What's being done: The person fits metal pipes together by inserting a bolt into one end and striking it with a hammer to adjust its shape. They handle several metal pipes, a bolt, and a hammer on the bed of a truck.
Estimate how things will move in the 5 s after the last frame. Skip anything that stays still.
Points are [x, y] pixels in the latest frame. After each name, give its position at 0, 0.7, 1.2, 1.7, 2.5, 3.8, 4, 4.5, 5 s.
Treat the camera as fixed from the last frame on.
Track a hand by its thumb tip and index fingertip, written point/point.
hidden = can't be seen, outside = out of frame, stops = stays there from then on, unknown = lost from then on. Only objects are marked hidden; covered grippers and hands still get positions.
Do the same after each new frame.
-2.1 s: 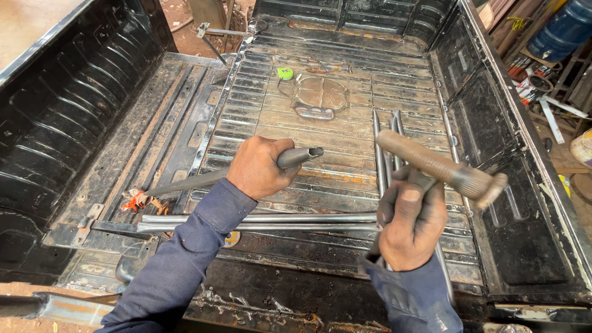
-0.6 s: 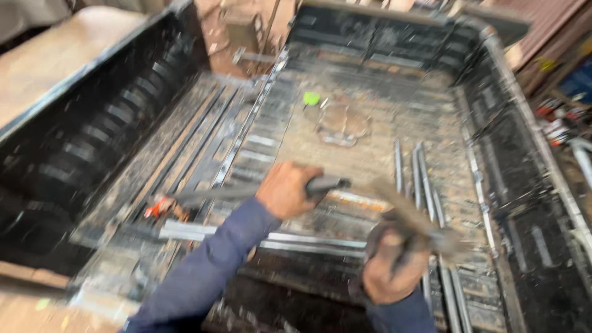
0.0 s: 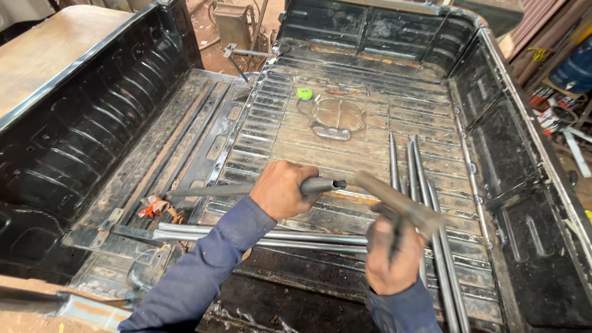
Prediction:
hammer with threaded bolt head: [396, 215] [372, 254] [357, 232] [371, 270] [388, 229] [388, 229] [401, 218] [406, 225] [412, 225]
steel pipe with notched ends: [250, 189] [258, 191] [268, 187] [267, 188] [263, 188] [271, 190] [275, 186] [285, 193] [286, 192]
left hand: [322, 190]/[315, 180] [327, 194]/[325, 185] [329, 198]/[326, 190] [326, 196]/[324, 186] [323, 199]/[319, 189] [319, 220]/[323, 203] [321, 223]/[327, 205] [326, 236]/[335, 219] [330, 232]/[332, 217]
right hand: [377, 220]/[374, 205] [354, 256]/[380, 228] [352, 244]/[365, 222] [354, 262]/[365, 237] [379, 233]/[376, 230] [383, 238]/[365, 225] [385, 230]/[397, 248] [374, 249]/[360, 227] [380, 250]/[375, 236]

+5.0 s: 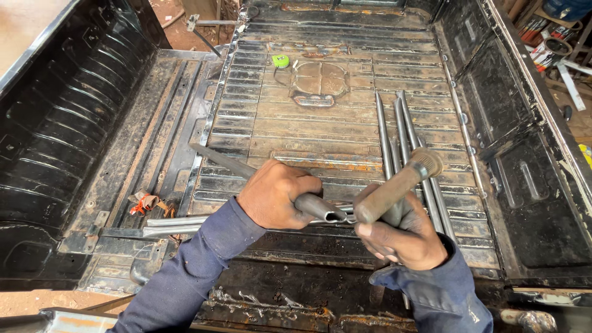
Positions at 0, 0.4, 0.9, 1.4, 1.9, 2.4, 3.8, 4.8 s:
hammer with threaded bolt head: [395, 196] [406, 182] [403, 189] [422, 193] [382, 192] [399, 188] [372, 182] [483, 194]
steel pipe with notched ends: [259, 178] [254, 180] [247, 180] [241, 176] [121, 147] [287, 134] [413, 173] [211, 182]
left hand: [313, 212]/[312, 197] [316, 206]/[311, 186] [313, 201]/[305, 185] [302, 194]/[302, 180] [124, 137]/[115, 117] [64, 109]/[104, 124] [585, 208]/[553, 183] [286, 173]/[277, 167]
right hand: [364, 227]/[357, 213] [369, 197]/[367, 194] [407, 198]/[379, 187] [409, 199]/[393, 200] [353, 197]/[370, 207] [387, 163]/[386, 162] [363, 164]/[374, 155] [558, 192]/[511, 170]

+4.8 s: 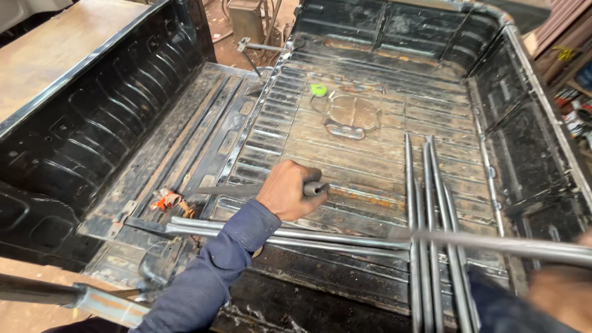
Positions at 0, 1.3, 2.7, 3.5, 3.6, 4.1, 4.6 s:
hammer with threaded bolt head: [518, 248] [419, 220] [402, 225] [409, 240] [389, 240] [359, 220] [380, 226]
left hand: [325, 194]/[316, 186] [320, 193]/[315, 188] [321, 198]/[317, 190] [321, 197]/[317, 189] [323, 197]/[320, 190] [328, 199]/[326, 192] [324, 198]/[320, 192]
right hand: outside/[548, 230] [397, 223]/[374, 212] [383, 228]/[371, 219] [375, 236]/[369, 224] [386, 235]/[373, 223] [353, 226]/[343, 227] [357, 229]/[348, 226]

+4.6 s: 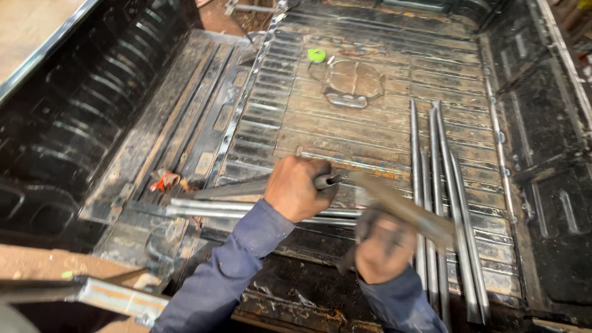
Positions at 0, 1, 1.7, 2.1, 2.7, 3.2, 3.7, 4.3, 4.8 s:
hammer with threaded bolt head: [396, 215] [383, 209] [416, 188] [431, 170] [404, 175] [388, 219] [375, 228] [399, 219] [367, 263]
steel pipe with notched ends: [257, 188] [261, 188] [264, 184] [269, 182] [270, 183] [258, 193] [258, 197] [255, 190] [121, 169]
left hand: [332, 185]/[328, 178] [335, 186]/[335, 175] [335, 193]/[333, 186] [340, 195]/[335, 192] [340, 199]/[338, 194] [334, 201]/[326, 194] [337, 194]/[335, 186] [332, 190]/[326, 184] [52, 120]/[90, 142]
right hand: [371, 219]/[359, 214] [372, 217]/[366, 215] [421, 190]/[394, 209] [430, 176]/[392, 193] [412, 172]/[392, 204] [408, 229]/[391, 222] [379, 229]/[378, 209] [386, 221]/[375, 201] [331, 267]/[318, 251]

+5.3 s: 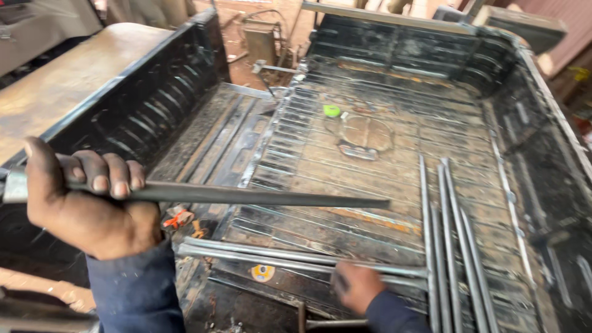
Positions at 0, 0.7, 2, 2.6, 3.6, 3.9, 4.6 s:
hammer with threaded bolt head: [319, 322] [319, 322] [319, 322] [319, 322] [319, 322] [319, 322] [336, 318]
steel pipe with notched ends: [208, 193] [400, 157] [456, 257] [456, 246] stops
steel pipe with notched ends: [301, 256] [301, 256] [301, 256] [301, 252] [327, 212] [271, 219] [244, 235]
left hand: [23, 157]/[79, 197] [265, 172]/[262, 152] [305, 240]/[300, 233] [347, 261]/[339, 248] [384, 215]/[372, 208] [344, 210]/[329, 208] [313, 233]/[304, 230]
right hand: [339, 285]/[341, 280] [444, 261]/[459, 259] [454, 284]/[467, 286] [496, 239]/[509, 228] [506, 244]/[520, 233] [395, 268]/[400, 258] [342, 326]/[341, 308]

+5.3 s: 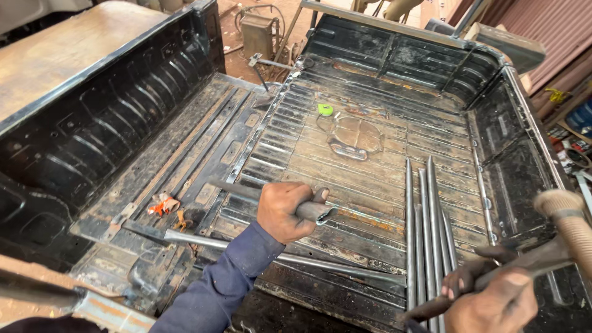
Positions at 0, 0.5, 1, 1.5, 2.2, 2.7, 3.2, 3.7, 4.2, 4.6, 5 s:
hammer with threaded bolt head: [541, 254] [415, 273] [351, 235] [354, 231] [395, 248] [389, 256] [410, 261] [419, 266] [358, 234] [359, 236] [373, 250]
steel pipe with notched ends: [264, 197] [259, 205] [252, 207] [256, 206] [264, 209] [261, 209] stops
left hand: [315, 209]/[306, 203] [316, 210]/[313, 201] [314, 210]/[313, 202] [317, 207]/[316, 199] [323, 216]/[320, 208] [319, 212]/[316, 204] [319, 213]/[315, 204] [319, 210]/[315, 202] [320, 213]/[317, 204] stops
right hand: [508, 264]/[478, 258] [391, 272]/[381, 254] [346, 242]/[344, 236] [348, 240]/[340, 241] [376, 251]/[363, 242] [365, 258]/[351, 245] [373, 254]/[362, 245] [382, 258]/[369, 246] [366, 249]/[357, 247] [349, 241]/[341, 237] [363, 259]/[355, 253]

